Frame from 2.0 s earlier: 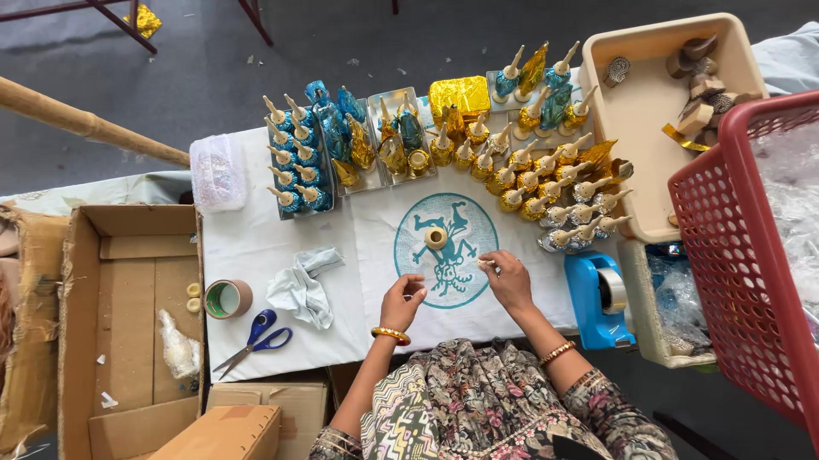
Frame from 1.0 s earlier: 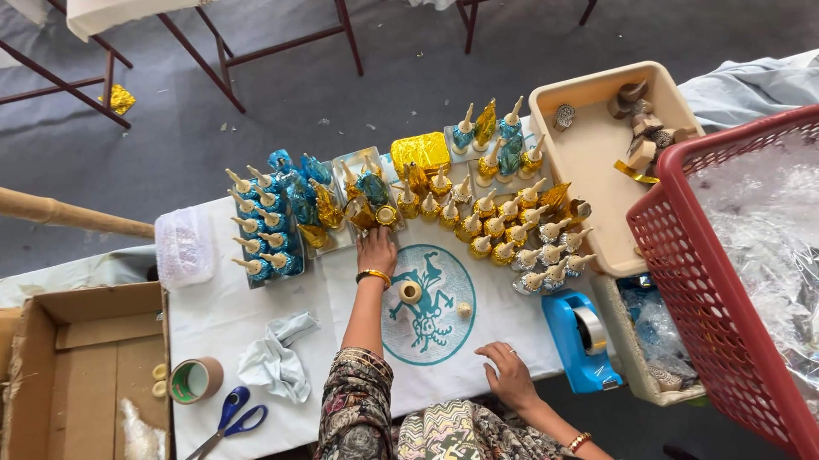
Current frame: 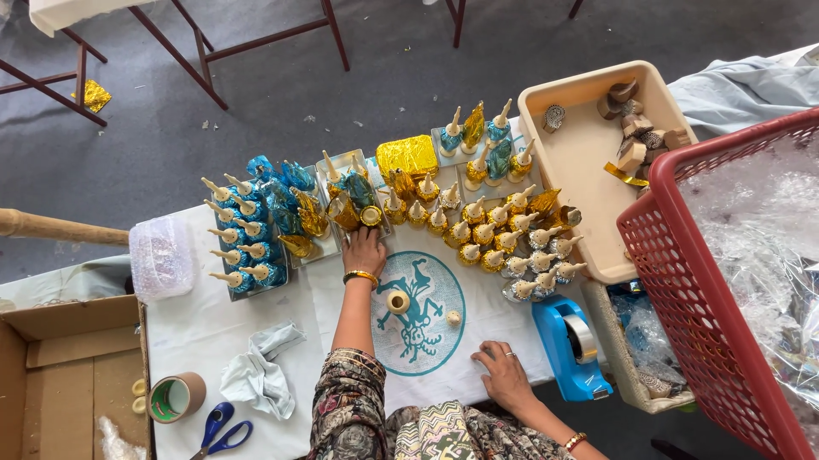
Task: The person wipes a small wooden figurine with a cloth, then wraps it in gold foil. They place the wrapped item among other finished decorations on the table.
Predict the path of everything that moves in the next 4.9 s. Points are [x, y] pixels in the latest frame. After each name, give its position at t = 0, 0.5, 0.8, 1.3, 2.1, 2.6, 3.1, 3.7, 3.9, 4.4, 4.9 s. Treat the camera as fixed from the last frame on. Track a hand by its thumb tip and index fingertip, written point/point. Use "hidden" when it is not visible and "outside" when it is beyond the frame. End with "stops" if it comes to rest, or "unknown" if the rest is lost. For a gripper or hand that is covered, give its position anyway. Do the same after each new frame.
teal foil cone: [360, 192] [360, 192] [360, 192] [360, 192] [345, 182] [337, 172] [348, 171] stops
gold foil cone: [344, 213] [344, 213] [344, 213] [344, 213] [341, 196] [339, 186] stops
gold foil pot with spire: [335, 183] [335, 183] [335, 183] [333, 171] [324, 158] stops
gold foil pot with spire: [358, 172] [358, 172] [358, 172] [353, 169] [345, 154] stops
gold foil pot without lid: [371, 216] [371, 216] [371, 216] [371, 216] [371, 216] [371, 216] [363, 212] [363, 204] [363, 201] [362, 195] [362, 195]
left hand: [381, 244]/[376, 231] [362, 247]/[366, 235] [308, 183]/[305, 169] [318, 150]/[322, 150] [323, 182]/[328, 181] [313, 162]/[317, 164] [328, 211]/[330, 192] [327, 189]/[329, 191] [324, 184]/[326, 181] [378, 194]/[387, 181] [393, 210]/[397, 198]
right hand: [485, 378]/[475, 357] [469, 317]/[459, 314] [365, 188]/[363, 178] [335, 145]/[339, 148] [346, 175]/[333, 173] [332, 156]/[332, 157] [358, 199]/[354, 196] [362, 200]/[361, 195] [359, 200]/[357, 195] [400, 206]/[398, 197] [480, 243]/[483, 237]

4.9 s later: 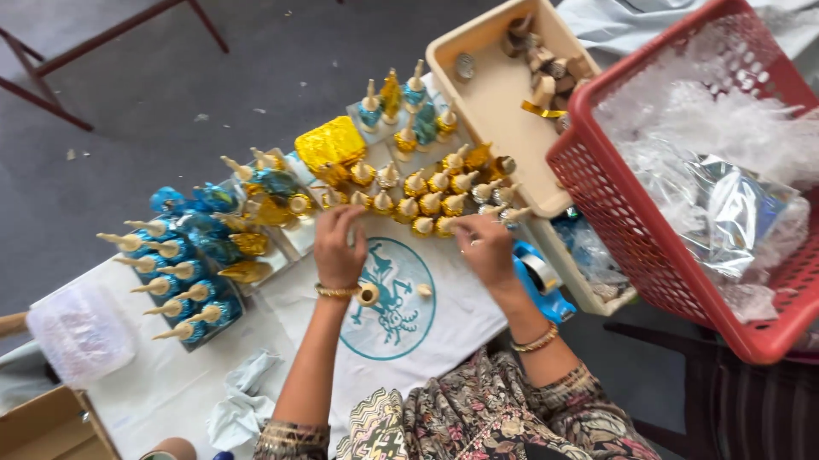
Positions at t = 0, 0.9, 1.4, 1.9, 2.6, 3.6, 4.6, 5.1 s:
silver foil pot with spire: [483, 254] [495, 250] [467, 265] [306, 252] [312, 239] stops
silver foil pot with spire: [500, 244] [514, 242] [505, 261] [353, 244] [322, 225] [332, 226] stops
left hand: [361, 224]/[362, 210] [501, 253]/[508, 245] [469, 271]/[473, 263] [297, 255]/[297, 248] [264, 238]/[263, 222] [278, 226]/[278, 216] [411, 319]/[381, 298] [391, 327]/[365, 305]
right hand: [456, 228]/[457, 222] [521, 245]/[528, 235] [518, 263]/[522, 255] [355, 249]/[358, 238] [316, 221]/[306, 207] [372, 264]/[367, 252] [446, 309]/[439, 299] [469, 304]/[463, 290]

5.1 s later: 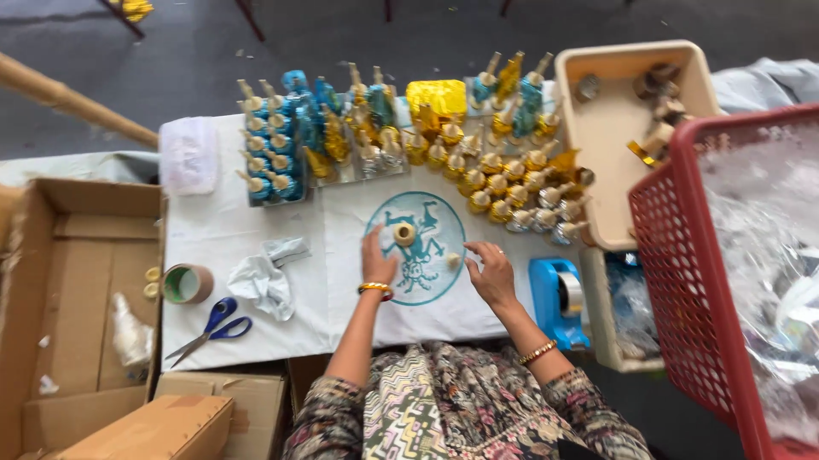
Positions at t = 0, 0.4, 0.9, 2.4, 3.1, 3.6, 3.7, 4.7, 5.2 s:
silver foil pot with spire: [520, 221] [520, 221] [518, 215] [346, 165] [338, 164] stops
left hand: [391, 255]/[380, 223] [371, 273]/[358, 245] [369, 275]/[359, 253] [339, 297]/[323, 261] [337, 296]/[321, 260] [320, 318]/[325, 312] [322, 335]/[329, 329] [370, 441]/[372, 419] [346, 368]/[342, 355]
right hand: [466, 259]/[466, 244] [589, 215]/[596, 204] [529, 211]/[538, 194] [322, 150]/[323, 146] [353, 160]/[353, 152] [453, 204]/[449, 199] [456, 208]/[452, 202] [487, 274]/[479, 264] [474, 280]/[470, 261]

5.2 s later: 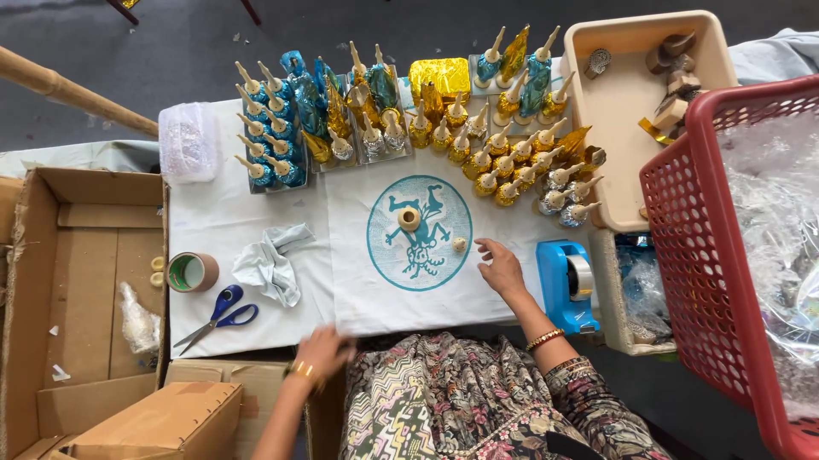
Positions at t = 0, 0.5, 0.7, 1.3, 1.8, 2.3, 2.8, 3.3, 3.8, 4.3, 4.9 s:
small round wooden pot: [408, 218] [412, 220] [411, 227] [436, 255] [429, 259] [422, 264] [430, 268] [445, 250] [432, 263] [438, 270] [437, 284]
pale blue wiping cloth: [270, 264] [270, 264] [270, 264] [288, 245] [431, 244] [426, 251] [427, 280] [432, 261] [423, 297] [433, 305] [420, 300]
left hand: [352, 353]/[348, 340] [419, 235]/[413, 206] [419, 237]/[409, 215] [276, 265]/[281, 246] [427, 260]/[427, 251] [401, 247]/[419, 252] [423, 245]/[434, 247] [417, 259]/[419, 245] [424, 249]/[433, 252] [426, 253]/[428, 255] [433, 266]/[438, 273]
right hand: [480, 264]/[476, 244] [450, 237]/[453, 230] [454, 231]/[455, 210] [432, 270]/[429, 259] [418, 275]/[424, 269] [420, 283]/[421, 262] [428, 292]/[431, 256] [442, 259]/[450, 252] [430, 285]/[432, 272] [435, 293]/[439, 280] [436, 313]/[444, 301]

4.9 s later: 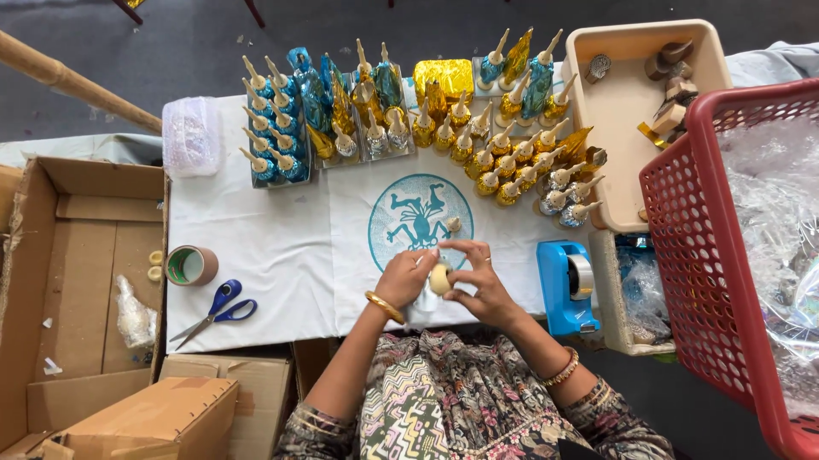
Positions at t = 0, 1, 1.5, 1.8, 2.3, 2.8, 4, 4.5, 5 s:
small round wooden pot: [440, 279] [435, 277] [444, 268] [442, 266] [437, 279] [436, 275] [490, 259] [454, 236] [529, 288]
wooden spire lid: [453, 225] [453, 225] [453, 225] [453, 225] [453, 225] [453, 225] [453, 225] [458, 217] [530, 267]
pale blue wiping cloth: [424, 294] [416, 301] [438, 305] [436, 304] [420, 308] [427, 304] [399, 264] [422, 189] [460, 256]
left hand: [438, 259]/[442, 268] [430, 250]/[433, 252] [440, 256]/[433, 254] [434, 248]/[432, 248] [428, 254]/[428, 254] [429, 254]/[432, 260] [416, 290]/[405, 256] [401, 208]/[421, 180] [448, 257]/[470, 252]
right hand: [441, 305]/[448, 293] [435, 299]/[441, 287] [442, 280]/[435, 279] [439, 283]/[438, 276] [440, 292]/[448, 288] [435, 298]/[445, 289] [468, 275]/[479, 248] [443, 256]/[446, 225] [506, 293]/[523, 272]

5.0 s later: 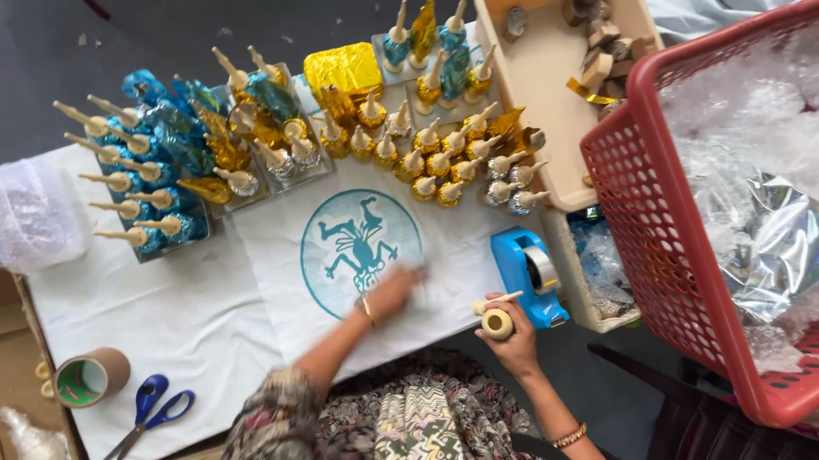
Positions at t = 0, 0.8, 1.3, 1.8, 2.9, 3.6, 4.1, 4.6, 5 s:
small round wooden pot: [496, 323] [494, 326] [430, 308] [412, 319] [382, 278] [376, 265] [378, 270] [372, 303] [378, 331]
wooden spire lid: [493, 302] [486, 311] [407, 306] [385, 312] [381, 258] [386, 246] [395, 253] [393, 265] [393, 265]
pale blue wiping cloth: [416, 284] [433, 297] [220, 404] [285, 233] [243, 417] [185, 424] [268, 376] [350, 304] [361, 345]
left hand: [404, 288]/[426, 277] [422, 311]/[431, 297] [248, 422]/[226, 399] [304, 245]/[293, 228] [258, 423]/[249, 407] [194, 450]/[170, 435] [267, 390]/[264, 371] [349, 319]/[350, 306] [378, 358]/[368, 339]
right hand: [475, 332]/[487, 307] [471, 332]/[485, 309] [413, 321]/[417, 296] [400, 331]/[399, 306] [380, 296]/[378, 268] [385, 276]/[381, 257] [389, 281]/[390, 262] [375, 315]/[376, 293] [389, 338]/[374, 314]

